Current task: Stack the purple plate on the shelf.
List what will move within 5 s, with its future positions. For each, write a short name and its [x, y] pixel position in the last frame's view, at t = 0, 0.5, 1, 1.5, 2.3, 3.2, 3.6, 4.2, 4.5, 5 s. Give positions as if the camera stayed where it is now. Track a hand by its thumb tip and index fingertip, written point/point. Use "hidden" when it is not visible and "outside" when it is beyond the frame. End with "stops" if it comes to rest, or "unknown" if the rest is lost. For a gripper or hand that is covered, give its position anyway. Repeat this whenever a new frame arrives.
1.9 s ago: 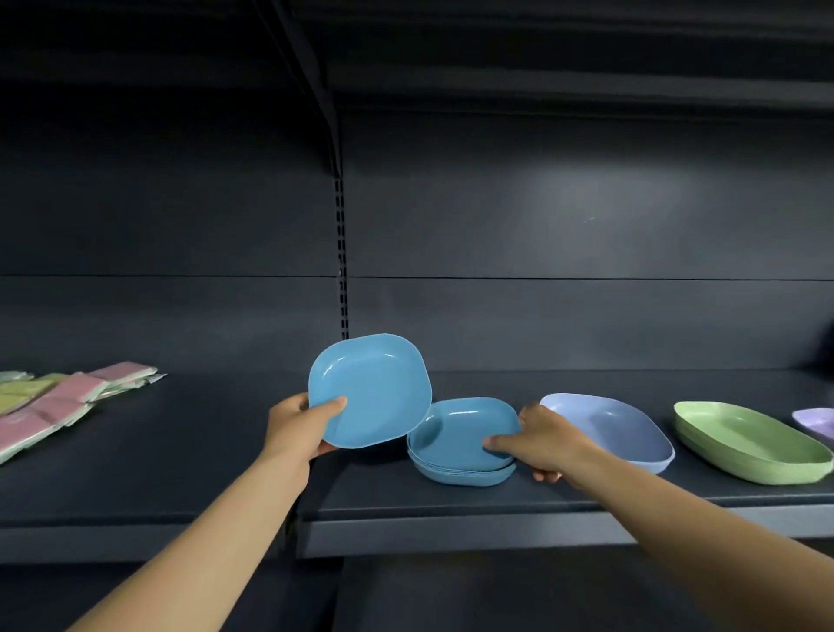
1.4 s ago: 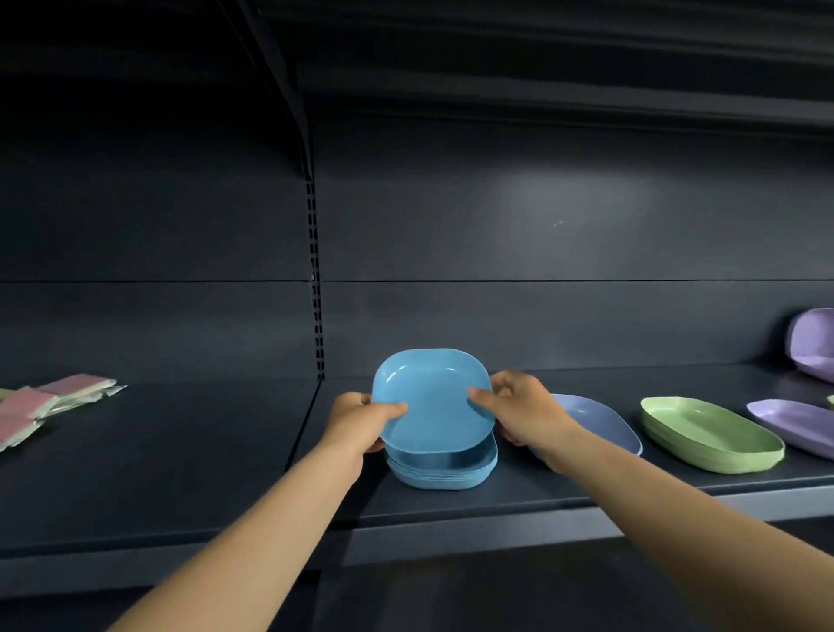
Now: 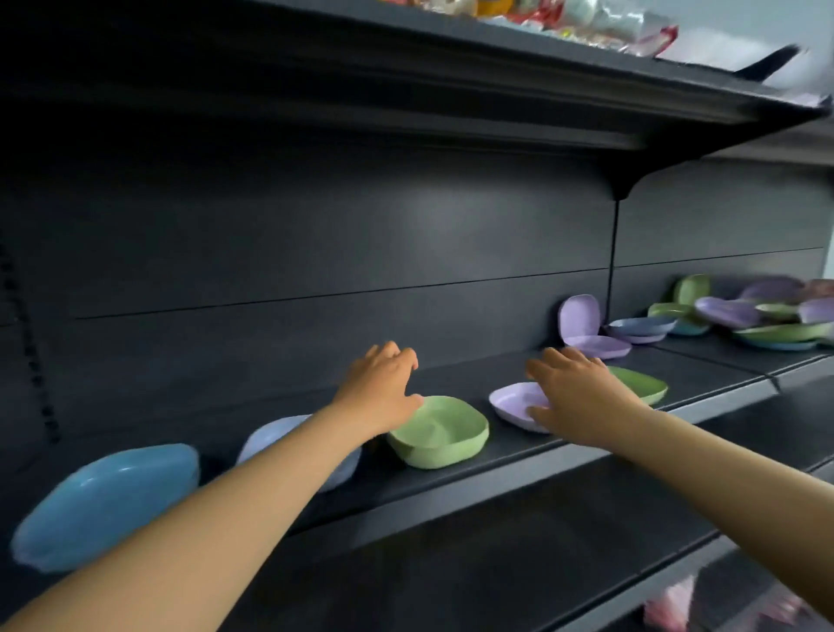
small purple square plate: [579, 317] [579, 317] [579, 317] [583, 315] [556, 283] [463, 352] [480, 352] [537, 376] [538, 392] [536, 403]
small purple square plate: [598, 347] [598, 347] [598, 347] [600, 343] [634, 321] [601, 377] [630, 374] [630, 374] hidden hidden
left hand: [427, 387]/[416, 359] [651, 362]/[626, 343] [605, 311]/[584, 297] [576, 312]/[564, 308] [554, 289]/[538, 289] [466, 367]/[444, 372] [477, 365]/[461, 372] [517, 397]/[514, 389] [523, 413]/[501, 387] [529, 418]/[510, 385]
right hand: [520, 396]/[524, 366] [792, 378]/[787, 349] [717, 348]/[722, 346] [607, 340]/[624, 343] [624, 332]/[624, 329] [555, 398]/[565, 390] [553, 378]/[547, 357] [555, 373]/[550, 369] [555, 391]/[553, 386] [549, 404]/[527, 376]

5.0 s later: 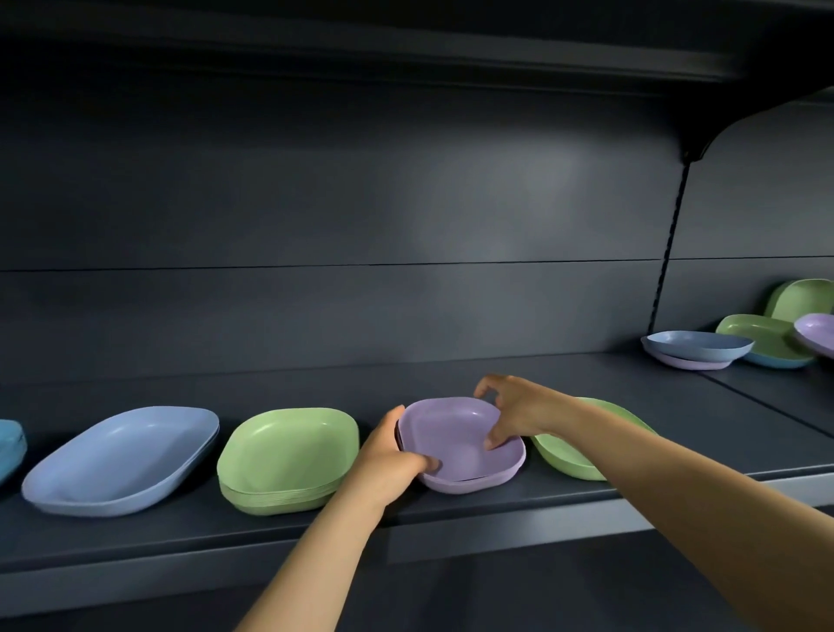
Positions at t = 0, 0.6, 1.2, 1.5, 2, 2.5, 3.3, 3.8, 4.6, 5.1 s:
small purple square plate: [460, 440] [436, 443] [436, 443] [436, 443] [436, 443] [436, 443] [436, 443] [436, 443] [436, 443] hidden
periwinkle blue square plate: [697, 344] [697, 344] [697, 344] [697, 344] [679, 353] [696, 355] [725, 336] [653, 407] [398, 382] [324, 368]
small purple square plate: [818, 334] [818, 334] [818, 334] [818, 334] outside [828, 338] [808, 305] [721, 362] [497, 394] [450, 431]
left hand: [435, 461]/[426, 411] [618, 385]/[590, 349] [796, 353]/[757, 340] [735, 330]/[679, 335] [673, 353]/[627, 352] [658, 352]/[658, 345] [693, 355]/[687, 345] [613, 428]/[593, 412] [367, 424]/[340, 410] [301, 408]/[273, 399]
right hand: [483, 444]/[473, 397] [705, 412]/[697, 365] outside outside outside/[829, 304] outside/[824, 326] [822, 308]/[812, 301] [741, 354]/[738, 356] [527, 388]/[523, 385] [491, 422]/[490, 395]

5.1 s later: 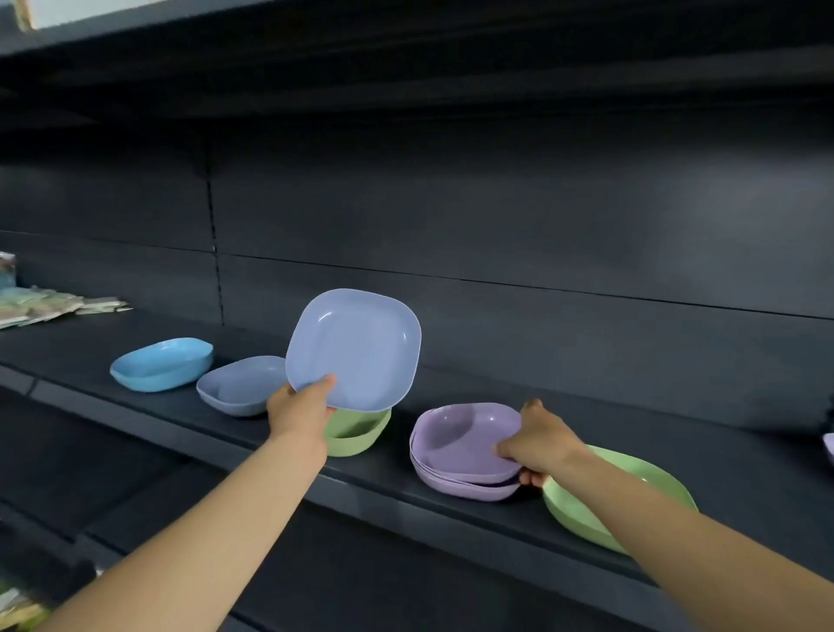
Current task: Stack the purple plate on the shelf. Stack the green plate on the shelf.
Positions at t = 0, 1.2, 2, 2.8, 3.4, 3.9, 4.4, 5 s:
periwinkle blue square plate: [353, 349] [245, 359] [262, 382] [253, 376] stops
left hand: [335, 376]/[319, 364] [233, 343]/[237, 342] [244, 379]/[260, 355] [434, 354]/[438, 323] outside outside/[825, 427] outside/[805, 461] outside
right hand: [505, 445]/[521, 421] [273, 363]/[273, 346] [282, 401]/[288, 366] [494, 433]/[519, 357] unknown

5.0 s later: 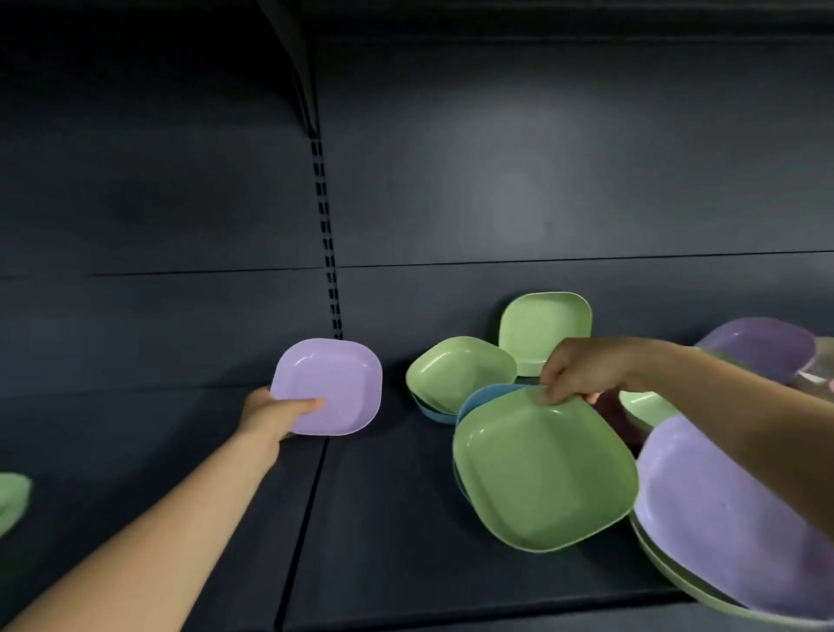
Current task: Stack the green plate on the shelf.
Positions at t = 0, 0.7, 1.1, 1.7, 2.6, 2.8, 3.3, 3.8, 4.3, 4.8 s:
small purple square plate: [326, 387] [130, 420] outside outside outside outside outside outside outside outside
green square plate: [545, 466] [527, 433] [366, 411] outside outside stops
left hand: [322, 404]/[303, 391] [84, 453]/[80, 433] outside outside outside outside outside outside outside outside
right hand: [541, 404]/[548, 412] [541, 355]/[547, 372] [428, 334]/[426, 348] [60, 453]/[52, 454] outside outside outside outside outside outside

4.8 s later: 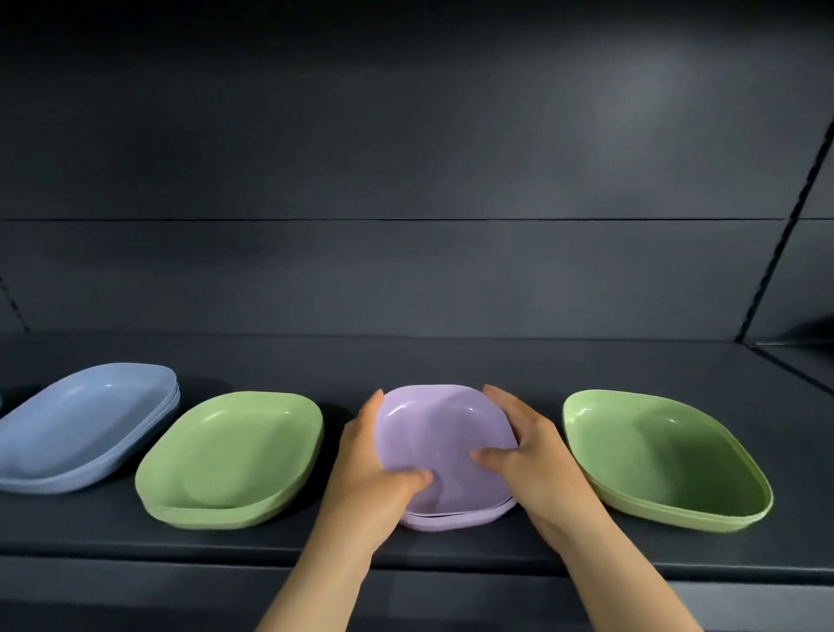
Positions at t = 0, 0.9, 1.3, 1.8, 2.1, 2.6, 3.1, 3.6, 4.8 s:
small purple square plate: [444, 450] [415, 436] stops
small green square plate: outside outside outside outside outside outside outside outside [557, 331]
small green square plate: outside outside outside outside outside outside outside outside [797, 326]
left hand: [422, 464]/[405, 390] [508, 401]/[468, 338] outside outside outside outside outside outside/[825, 296] [530, 359]/[489, 360]
right hand: [480, 454]/[476, 387] [565, 415]/[558, 323] outside outside outside outside outside outside outside

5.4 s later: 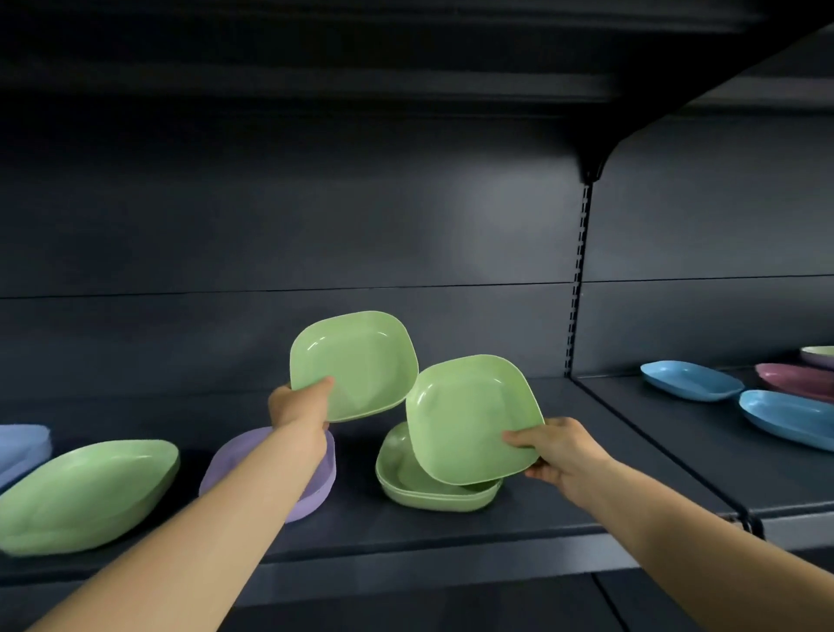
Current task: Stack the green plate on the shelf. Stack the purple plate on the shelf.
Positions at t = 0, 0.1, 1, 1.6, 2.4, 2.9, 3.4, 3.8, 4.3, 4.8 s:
small green square plate: [353, 365] [351, 364] [444, 396] [450, 455] [441, 457] [423, 437] stops
small green square plate: [474, 418] [468, 422] [444, 477] hidden hidden hidden hidden hidden hidden hidden
left hand: [329, 377]/[315, 382] [328, 376]/[311, 383] [411, 395]/[395, 396] [426, 445]/[399, 409] [432, 453]/[412, 414] [490, 442]/[460, 393] outside/[798, 430] outside outside/[746, 394] [819, 440]/[749, 409]
right hand: [499, 441]/[505, 436] [493, 445]/[499, 439] [476, 371]/[478, 359] [464, 440]/[459, 410] [471, 450]/[463, 415] [608, 436]/[594, 392] outside outside outside outside

